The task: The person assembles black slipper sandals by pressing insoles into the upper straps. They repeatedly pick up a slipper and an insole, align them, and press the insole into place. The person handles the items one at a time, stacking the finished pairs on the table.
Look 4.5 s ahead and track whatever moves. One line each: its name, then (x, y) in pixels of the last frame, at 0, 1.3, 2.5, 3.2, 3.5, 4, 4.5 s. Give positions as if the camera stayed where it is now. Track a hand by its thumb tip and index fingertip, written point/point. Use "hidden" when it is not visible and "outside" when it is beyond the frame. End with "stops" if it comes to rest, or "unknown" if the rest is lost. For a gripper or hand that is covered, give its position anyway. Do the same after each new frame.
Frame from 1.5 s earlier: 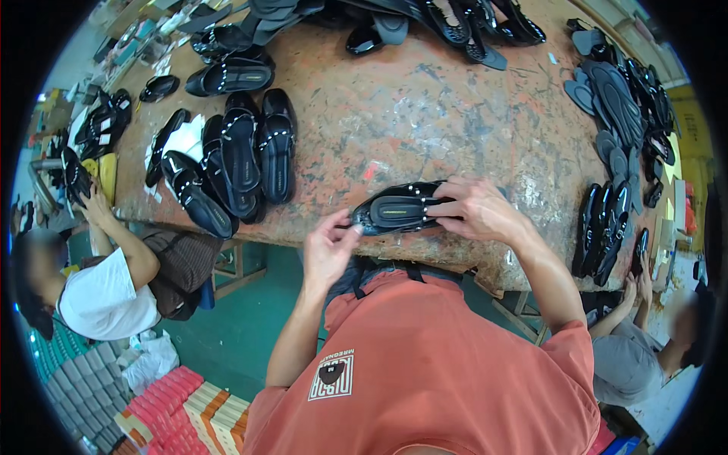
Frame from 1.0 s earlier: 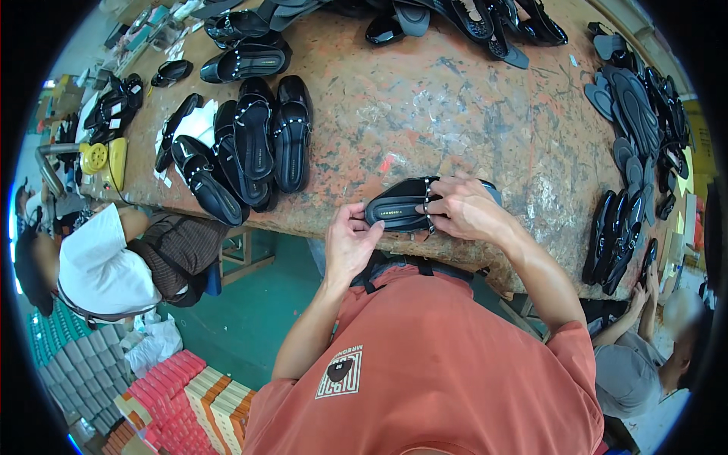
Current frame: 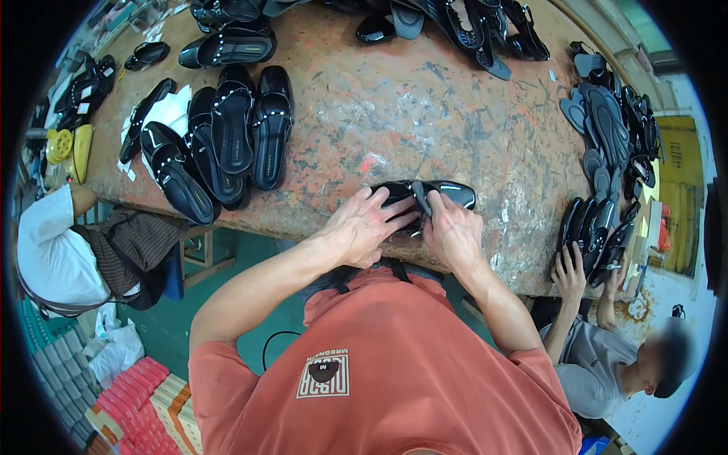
black studded slipper: (415, 202) (409, 202) (188, 46) (230, 47) stops
bunch of dark insoles: outside outside outside (496, 127) (486, 121) stops
dark padded insole: hidden hidden hidden hidden (510, 168) (473, 227) (475, 211)
left hand: (374, 249)/(410, 216) (385, 227)/(402, 179) (197, 79)/(180, 72) (359, 148)/(333, 112) (451, 187)/(477, 150) (470, 86)/(458, 63) (345, 149)/(343, 144)
right hand: (431, 216)/(434, 209) (433, 228)/(443, 168) outside (493, 173)/(495, 139) (496, 174)/(509, 149) (463, 234)/(470, 218) (465, 235)/(486, 220)

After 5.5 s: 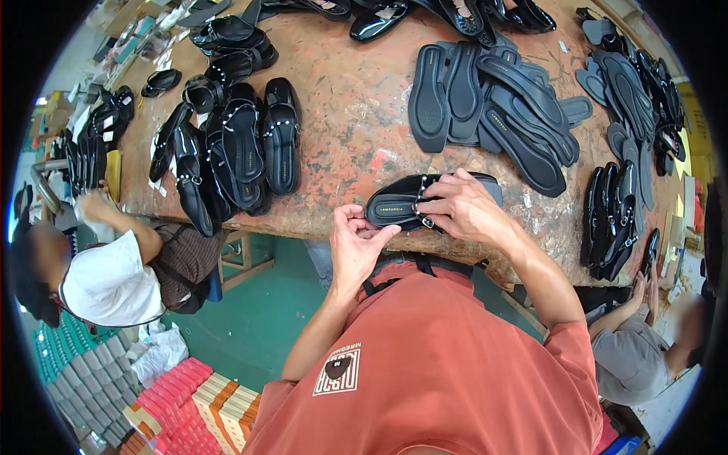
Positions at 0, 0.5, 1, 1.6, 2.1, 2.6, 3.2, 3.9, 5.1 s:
black studded slipper: (430, 201) (431, 199) (433, 201) (435, 202) (448, 202) (440, 198) (440, 202) (433, 199) (206, 88)
dark padded insole: (423, 206) (424, 203) (424, 205) (425, 207) (451, 199) (446, 193) (443, 201) (439, 199) hidden
left hand: (393, 227)/(362, 210) (381, 213)/(362, 204) (379, 219)/(365, 207) (382, 217)/(370, 202) (400, 249)/(435, 215) (411, 243)/(437, 208) (394, 246)/(435, 212) (420, 238)/(451, 204) (311, 29)/(286, 19)
right hand: (434, 219)/(424, 209) (432, 216)/(419, 206) (433, 220)/(421, 210) (431, 221)/(420, 210) (463, 216)/(462, 202) (450, 210)/(454, 203) (464, 226)/(455, 203) (461, 224)/(468, 157) (512, 115)/(524, 105)

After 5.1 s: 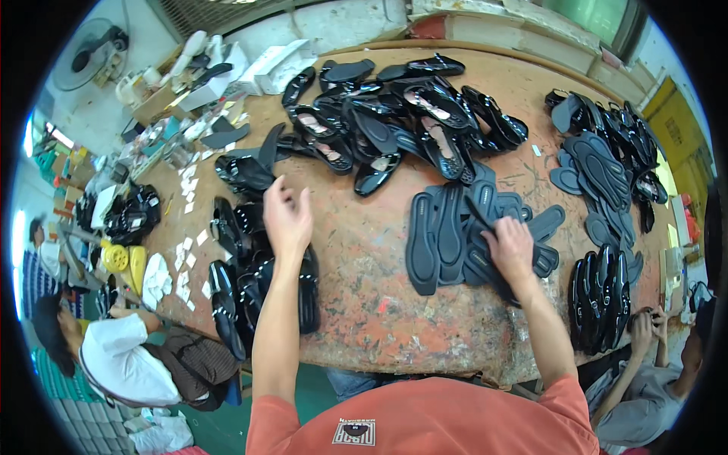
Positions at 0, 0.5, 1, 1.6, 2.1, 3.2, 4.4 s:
black studded slipper: hidden (330, 240) (421, 338) (415, 339) (419, 337) (426, 339) (429, 338)
dark padded insole: (489, 227) (498, 307) (475, 318) (424, 339) (417, 341) (438, 335) (437, 336)
left hand: (307, 191)/(285, 178) (311, 256)/(322, 254) (386, 332)/(381, 320) (368, 356)/(368, 340) (367, 354)/(368, 339) (397, 377)/(425, 349) (419, 369)/(444, 337)
right hand: (486, 238)/(495, 226) (474, 303)/(496, 282) (495, 332)/(494, 321) (444, 346)/(425, 340) (429, 350)/(412, 345) (464, 336)/(468, 325) (452, 353)/(461, 298)

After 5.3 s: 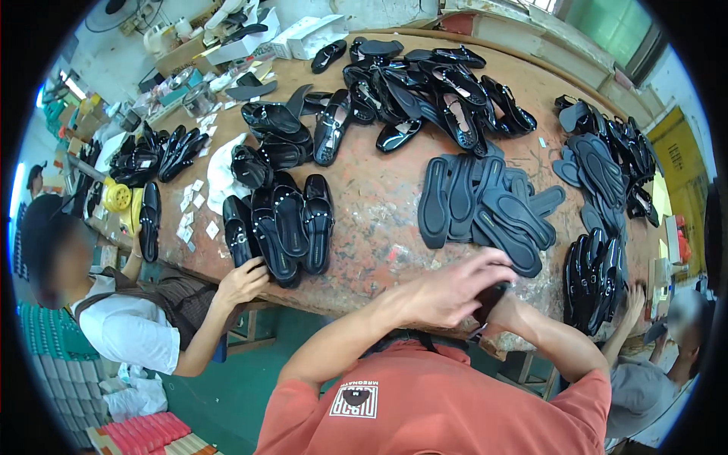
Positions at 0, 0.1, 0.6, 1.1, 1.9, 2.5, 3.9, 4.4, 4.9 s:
black studded slipper: (487, 301) (451, 290) (266, 136) (283, 124) (283, 124) hidden hidden hidden hidden
black studded slipper: (331, 125) (331, 125) (331, 125) (352, 143) (424, 286) (421, 288) (431, 286) stops
dark padded insole: (518, 216) (518, 216) (523, 212) (545, 218) (525, 282) (420, 285) stops
left hand: (467, 302)/(509, 271) (433, 302)/(466, 268) (280, 141)/(265, 132) (351, 176)/(346, 166) (394, 312)/(407, 305) (387, 310)/(370, 288) (396, 324)/(427, 296) (397, 324)/(424, 294) (403, 316)/(415, 279)
right hand: (472, 319)/(459, 303) (472, 308)/(460, 294) (514, 234)/(529, 212) (536, 263)/(541, 247) (514, 283)/(526, 274) (427, 299)/(418, 290) (440, 293)/(446, 286) (443, 301)/(442, 275) (449, 307)/(454, 255)

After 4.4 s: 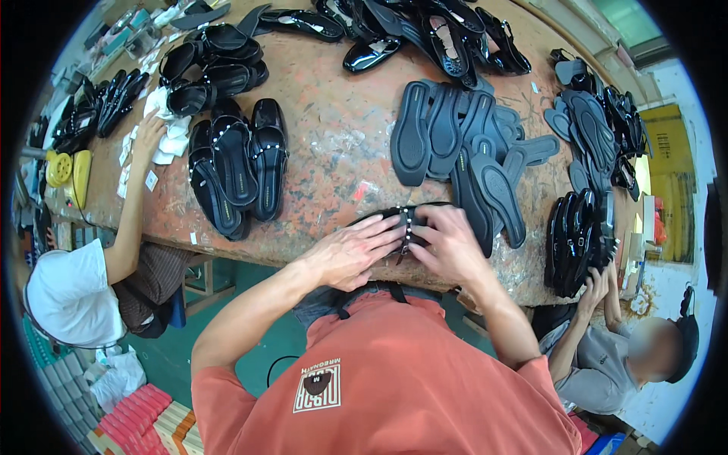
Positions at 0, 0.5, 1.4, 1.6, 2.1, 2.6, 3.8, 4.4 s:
black studded slipper: (404, 227) (401, 231) (263, 129) (191, 82) (243, 99) stops
dark padded insole: hidden hidden hidden hidden (493, 173) (463, 248) (464, 243) (398, 249)
left hand: (367, 275)/(398, 240) (374, 267)/(390, 224) (243, 181)/(208, 180) (211, 122)/(190, 119) (467, 254)/(486, 230) (372, 27)/(350, 15) (359, 232)/(360, 218) (342, 257)/(337, 240)
right hand: (420, 249)/(420, 219) (426, 255)/(435, 196) (475, 210)/(502, 177) (476, 207)/(504, 176) (504, 197)/(511, 193) (490, 253)/(480, 240) (481, 265)/(478, 248) (404, 259)/(396, 250)

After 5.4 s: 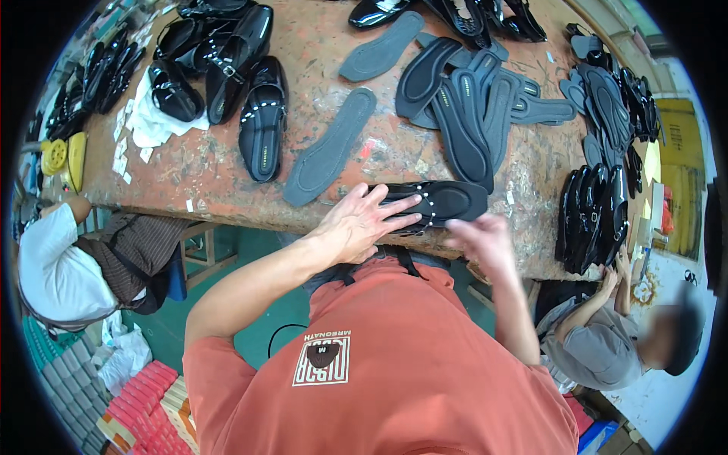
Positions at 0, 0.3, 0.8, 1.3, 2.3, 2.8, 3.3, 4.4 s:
black studded slipper: (419, 206) (419, 206) (420, 204) (422, 195) (183, 37) (183, 37) (183, 37) hidden
dark padded insole: (430, 204) (428, 201) (422, 205) (412, 195) hidden hidden hidden hidden
black studded slipper: outside outside outside outside outside outside (403, 202) (404, 203)
dark padded insole: hidden hidden hidden hidden (460, 117) (465, 159) (468, 201) (404, 204)
left hand: (368, 247)/(413, 217) (382, 240)/(415, 212) (384, 241)/(428, 212) (392, 218)/(397, 168) (226, 33)/(204, 29) (297, 3)/(297, 3) (378, 183)/(381, 175) (352, 211)/(342, 203)
right hand: (454, 221)/(454, 213) (433, 218)/(439, 212) (448, 230)/(454, 177) (449, 229)/(453, 200) (430, 143)/(441, 131) (476, 171)/(483, 159) (483, 222)/(486, 204) (411, 220)/(400, 208)

